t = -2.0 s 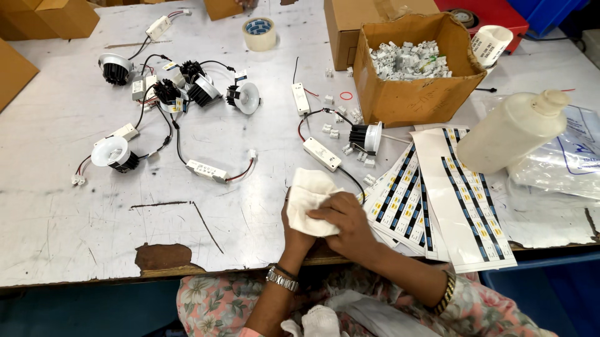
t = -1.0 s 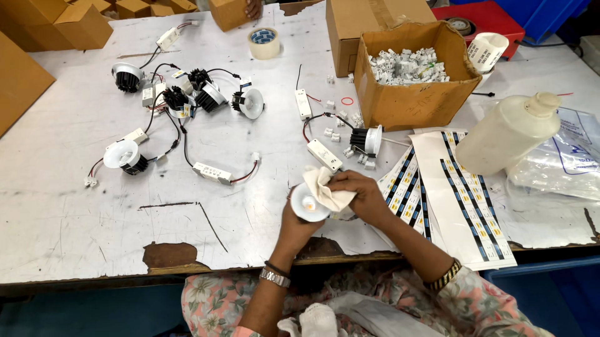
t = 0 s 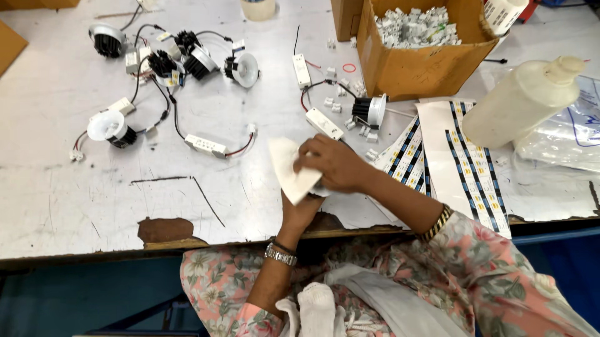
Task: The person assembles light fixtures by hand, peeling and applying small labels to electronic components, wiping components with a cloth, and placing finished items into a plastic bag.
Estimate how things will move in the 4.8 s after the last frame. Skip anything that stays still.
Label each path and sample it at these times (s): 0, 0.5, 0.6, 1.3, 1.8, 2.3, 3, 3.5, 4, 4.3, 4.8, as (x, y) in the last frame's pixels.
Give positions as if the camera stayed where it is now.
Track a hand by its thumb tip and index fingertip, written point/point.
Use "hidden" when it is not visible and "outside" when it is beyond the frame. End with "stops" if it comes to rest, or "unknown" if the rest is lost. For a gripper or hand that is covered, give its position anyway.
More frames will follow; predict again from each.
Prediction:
white wiping cloth: (292, 168) (340, 141) (368, 126) (417, 168) (409, 187) (431, 168) (440, 140) stops
white downlight with black heat sink: (317, 187) (300, 170) (291, 169) (239, 175) (208, 173) stops
white and grey LED driver: (323, 124) (323, 124) (323, 124) (323, 124) (292, 111) (306, 159) (332, 194) (297, 213) stops
small white wire connector: (371, 154) (371, 154) (371, 154) (371, 154) (371, 154) (371, 154) (371, 154) (371, 154) (371, 154) (372, 162) (373, 174)
left hand: (329, 192)/(316, 173) (320, 178)/(292, 157) (316, 176)/(287, 158) (262, 181)/(212, 163) (312, 126)/(296, 110) (299, 157)/(296, 137) (341, 207)/(334, 188) (353, 181)/(354, 166) (355, 188)/(355, 186) (352, 187)/(354, 181) (353, 190)/(351, 188)
right hand: (315, 175)/(300, 170) (356, 130)/(343, 117) (393, 112)/(384, 101) (432, 147)/(424, 141) (427, 163)/(421, 154) (438, 144)/(449, 123) (365, 178)/(359, 179) (357, 183)/(351, 183) (365, 168)/(363, 169) (366, 163)/(364, 153) (380, 164)/(366, 167)

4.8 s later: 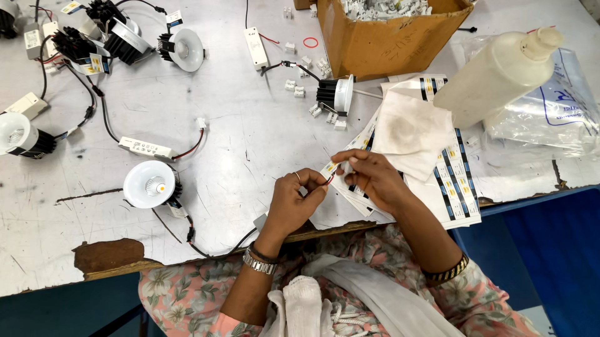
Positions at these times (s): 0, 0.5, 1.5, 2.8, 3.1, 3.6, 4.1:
small white wire connector: (345, 168) (347, 168) (350, 166) (339, 177) (337, 174) (337, 175) (334, 179)
left hand: (324, 188)/(323, 185) (330, 188)/(327, 188) (323, 183)/(321, 181) (327, 185)/(324, 187) (326, 182)/(323, 183) (318, 175)/(316, 171) (324, 185)/(326, 181)
right hand: (352, 157)/(337, 160) (335, 180)/(334, 178) (355, 166)/(349, 155) (338, 185)/(337, 161) (333, 183)/(339, 167) (341, 176)/(335, 170) (339, 177)/(334, 173)

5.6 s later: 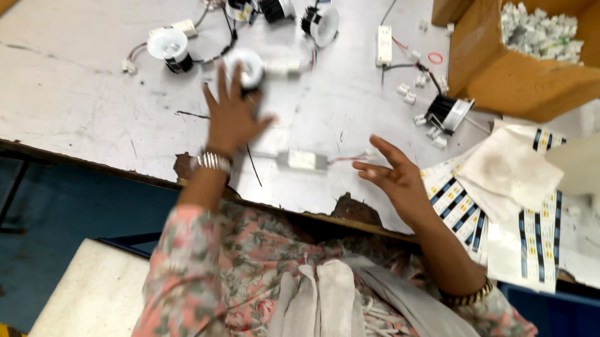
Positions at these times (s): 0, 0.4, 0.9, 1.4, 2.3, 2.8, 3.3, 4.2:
white downlight with black heat sink: (243, 71) (223, 47) stops
white downlight with black heat sink: (449, 113) (449, 113) (445, 108) outside (402, 118) (369, 103) (383, 109) (380, 102)
white and grey LED driver: (383, 46) (383, 46) (383, 46) (383, 59) (303, 194) hidden hidden (363, 214)
left hand: (273, 119)/(260, 91) (345, 119)/(342, 88) (369, 175)/(368, 150) (368, 174)/(364, 153) (313, 155)/(315, 138) (387, 204)/(379, 178) (388, 177)/(396, 161) (379, 124)/(391, 83)
right hand: (370, 172)/(373, 140) (423, 155)/(436, 124) (437, 130)/(442, 86) (441, 13)/outside (379, 136)/(414, 98) (345, 116)/(380, 85) (399, 140)/(404, 100) (396, 127)/(392, 112)

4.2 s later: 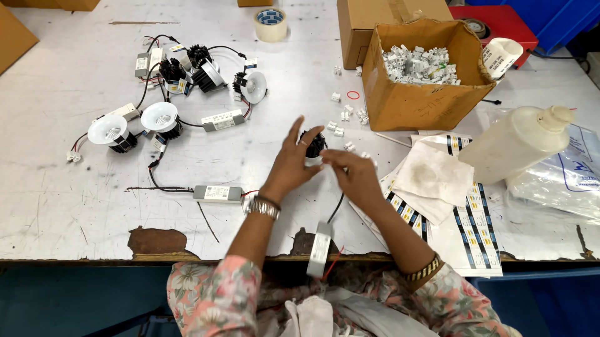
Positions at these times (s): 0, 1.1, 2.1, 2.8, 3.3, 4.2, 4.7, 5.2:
white downlight with black heat sink: (312, 146) (248, 143) (293, 183) (306, 181) (306, 181) (292, 185) (274, 177) (274, 177)
white and grey LED driver: (320, 249) (330, 160) (321, 148) (321, 148) (321, 148) (316, 152) (358, 195) (357, 213)
left hand: (317, 164)/(317, 129) (255, 161)/(236, 117) (297, 195)/(289, 170) (318, 213)/(324, 202) (323, 238)/(331, 230) (332, 224)/(323, 208) (352, 201)/(367, 174) (354, 223)/(355, 200)
right hand: (330, 164)/(323, 152) (322, 173)/(313, 156) (457, 212)/(447, 201) (541, 187)/(487, 163) (562, 183)/(503, 168) (321, 156)/(306, 151) (356, 207)/(350, 190) (384, 212)/(374, 209)

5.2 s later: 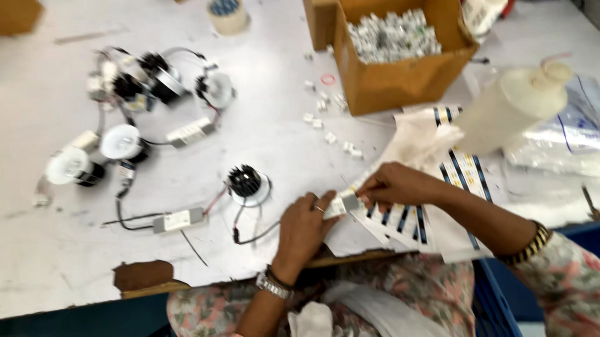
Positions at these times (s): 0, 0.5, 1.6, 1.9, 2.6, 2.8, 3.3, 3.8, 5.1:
white and grey LED driver: (339, 205) (323, 215) (291, 225) stops
small white wire connector: (356, 154) (356, 154) (355, 156) (364, 165) (363, 194) (362, 196) (359, 197) (363, 199) (357, 193)
left hand: (336, 218)/(334, 193) (335, 230)/(328, 198) (348, 200)/(348, 203) (348, 202)/(348, 203) (345, 204)/(345, 205) (346, 205)/(345, 206) (350, 206)/(348, 207) (337, 192)/(342, 193) (347, 200)/(344, 203)
right hand: (366, 201)/(357, 197) (369, 206)/(363, 205) (356, 162)/(356, 150) (364, 170)/(357, 156) (366, 198)/(357, 186) (366, 202)/(358, 189) (359, 204)/(362, 186) (370, 197)/(364, 192) (356, 196)/(361, 184)

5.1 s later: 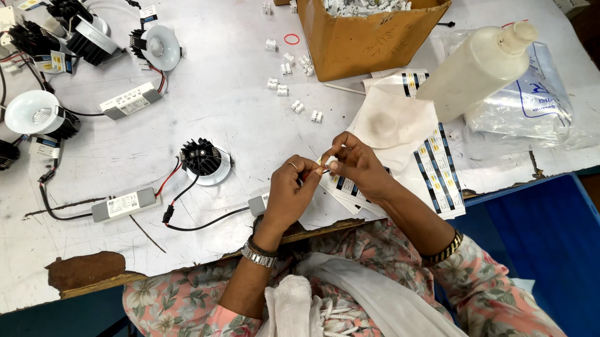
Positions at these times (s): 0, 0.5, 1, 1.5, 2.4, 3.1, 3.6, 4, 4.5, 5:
small white wire connector: (331, 163) (327, 160) (328, 158) (310, 136) hidden hidden hidden hidden hidden hidden
label sheet with dark stripes: (431, 164) (431, 164) (431, 164) (431, 164) (431, 164) (451, 131) (509, 138) stops
label sheet with two dark stripes: hidden hidden hidden hidden hidden (378, 185) (385, 158) (373, 182) (368, 207) (370, 199)
left hand: (320, 171)/(318, 174) (317, 166)/(313, 169) (317, 159)/(314, 165) (301, 146)/(297, 140) (420, 174)/(426, 155) (385, 135)/(369, 119) (377, 120)/(382, 94) (370, 153)/(371, 125) (381, 166)/(381, 152) (377, 148)/(375, 136)
right hand: (330, 166)/(335, 153) (324, 162)/(327, 154) (329, 160)/(329, 144) (342, 155)/(341, 135) (401, 232)/(412, 182) (421, 206)/(419, 184) (388, 240)/(380, 218) (396, 160)/(398, 125) (400, 166)/(400, 147) (408, 174)/(411, 171)

